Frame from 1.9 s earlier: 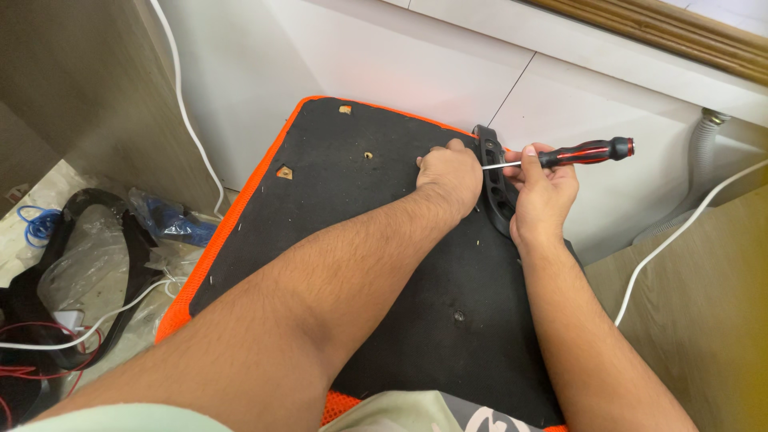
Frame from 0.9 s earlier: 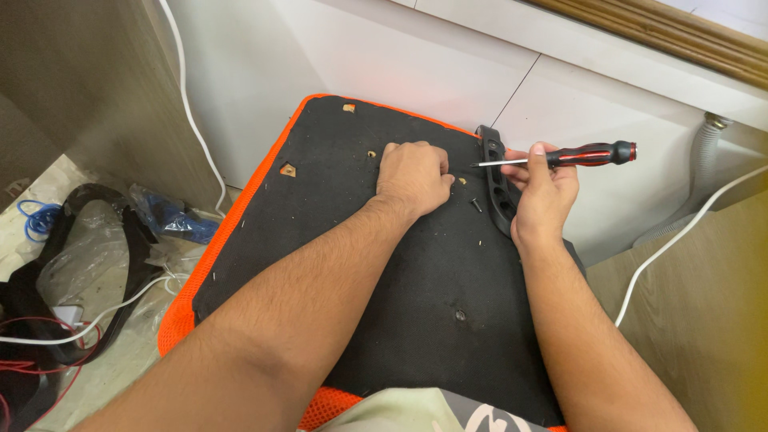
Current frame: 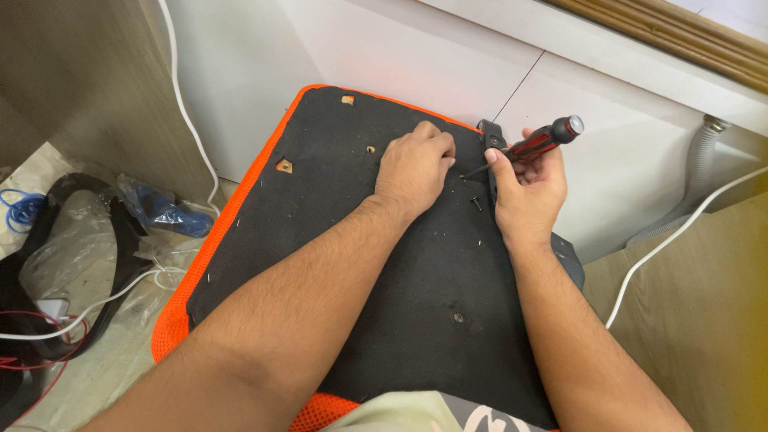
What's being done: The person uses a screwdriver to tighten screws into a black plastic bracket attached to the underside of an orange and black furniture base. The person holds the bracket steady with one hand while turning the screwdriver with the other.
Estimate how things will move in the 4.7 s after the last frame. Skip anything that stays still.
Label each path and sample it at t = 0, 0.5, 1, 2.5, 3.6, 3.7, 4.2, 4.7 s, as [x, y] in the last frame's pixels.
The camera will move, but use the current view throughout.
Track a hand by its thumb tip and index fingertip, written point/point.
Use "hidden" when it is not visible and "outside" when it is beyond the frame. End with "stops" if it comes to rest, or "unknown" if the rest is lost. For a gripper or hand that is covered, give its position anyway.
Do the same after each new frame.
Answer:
red and black screwdriver: [530, 146] [531, 142] [523, 136] [521, 133] [531, 130] [536, 130] [541, 139] [535, 143]
left hand: [452, 156]/[450, 156] [469, 179]/[473, 166] [483, 171]/[473, 172] [486, 160]/[478, 168] [486, 163]/[481, 166] [487, 165]/[478, 167] stops

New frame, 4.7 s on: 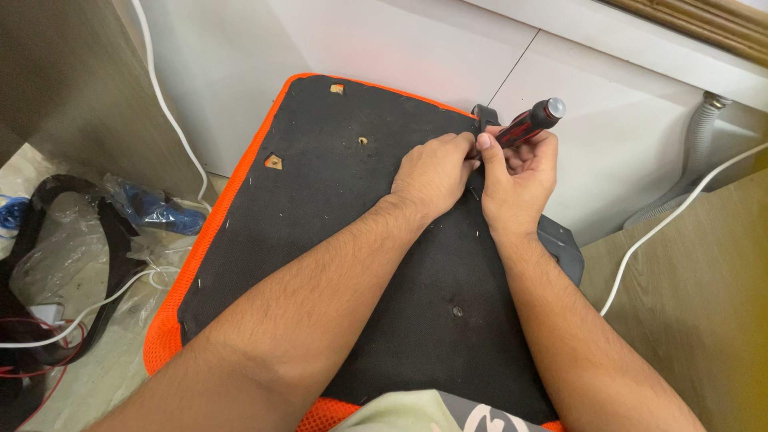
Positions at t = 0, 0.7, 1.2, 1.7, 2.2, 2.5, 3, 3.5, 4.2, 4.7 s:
red and black screwdriver: [522, 130] [521, 126] [547, 135] [562, 143] [557, 144] [559, 144] [554, 143] [549, 140] [544, 133] [544, 123]
black plastic armrest bracket: [478, 168] [478, 167] [492, 160] stops
left hand: [476, 158]/[464, 159] [471, 164]/[469, 161] [449, 169]/[450, 149] [445, 168]/[455, 146] [459, 167]/[460, 158] [465, 169]/[457, 160] [469, 171]/[460, 163] stops
right hand: [487, 139]/[514, 132] [497, 135]/[506, 129] [540, 136]/[546, 120] [560, 140]/[566, 128] [558, 140]/[558, 131] [561, 142]/[565, 127] [546, 144]/[559, 125] [538, 140]/[552, 123] [527, 135]/[560, 115] [534, 132]/[555, 117]

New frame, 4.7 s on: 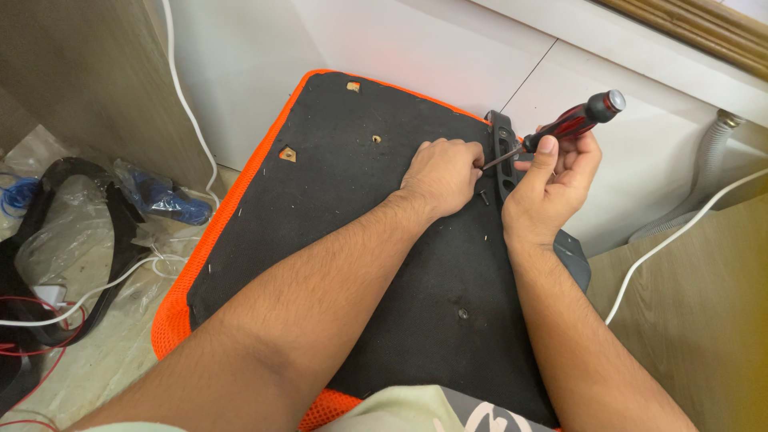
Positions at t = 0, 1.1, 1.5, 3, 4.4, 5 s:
red and black screwdriver: [559, 130] [567, 145] [568, 146] [574, 150] [567, 142] [568, 146]
right hand: [549, 138]/[570, 125] [551, 142]/[578, 128] [546, 138]/[578, 131] [565, 147]/[615, 129] [556, 144]/[594, 122] [544, 142]/[581, 126]

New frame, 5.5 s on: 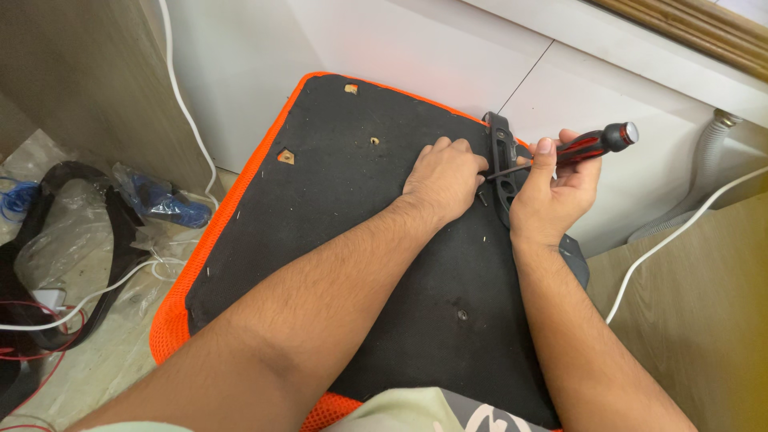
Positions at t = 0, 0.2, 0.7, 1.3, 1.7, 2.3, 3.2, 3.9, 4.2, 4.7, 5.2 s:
red and black screwdriver: [569, 154] [567, 151] [576, 157] [570, 149] [572, 146] [574, 157] [567, 161] [577, 166] [579, 168] [578, 166] [578, 161]
right hand: [546, 140]/[567, 131] [548, 143]/[559, 133] [566, 146]/[567, 141] [541, 143]/[571, 128] [550, 148]/[591, 126] [556, 157]/[588, 134] [559, 146]/[572, 136] [581, 149]/[585, 143] [587, 151]/[589, 144] [577, 151]/[582, 141] [587, 144]/[571, 149]

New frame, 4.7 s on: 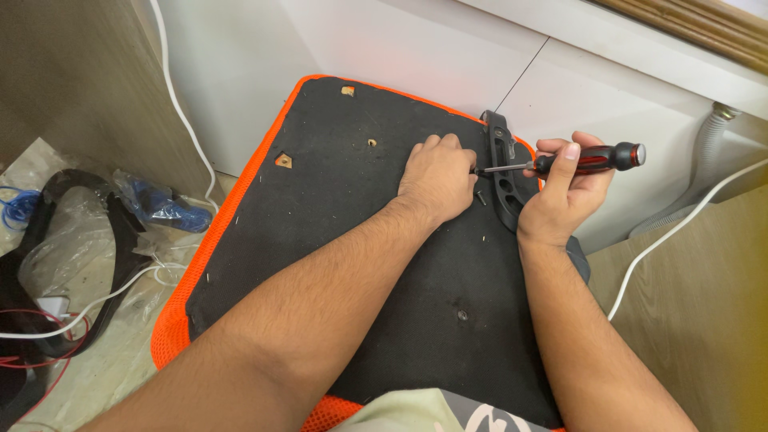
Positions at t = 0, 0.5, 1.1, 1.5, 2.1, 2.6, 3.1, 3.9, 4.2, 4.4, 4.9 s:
red and black screwdriver: [574, 161] [574, 156] [571, 146] [573, 143] [571, 148] [571, 145] [570, 142] [569, 138] stops
right hand: [573, 146]/[578, 136] [583, 139]/[567, 144] [559, 139]/[599, 130] [568, 144]/[620, 129] [562, 148]/[614, 128] [565, 147]/[610, 128] [568, 149]/[611, 125] [564, 140]/[616, 124] [550, 140]/[607, 121] [558, 141]/[615, 126] [558, 146]/[620, 120]

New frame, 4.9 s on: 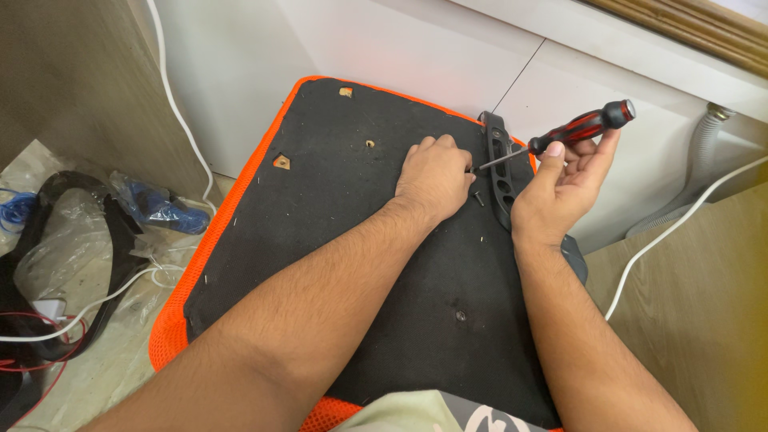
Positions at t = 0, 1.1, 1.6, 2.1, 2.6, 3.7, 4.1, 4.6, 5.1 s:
red and black screwdriver: [564, 134] [567, 146] [565, 148] [561, 150] [553, 145] [535, 113] [518, 98] stops
right hand: [554, 147]/[616, 121] [556, 144]/[598, 126] [546, 139]/[585, 137] [542, 147]/[583, 133] [522, 143]/[567, 122] [487, 140]/[500, 144] [485, 138]/[483, 136] [484, 136]/[478, 139] [483, 137]/[475, 141]

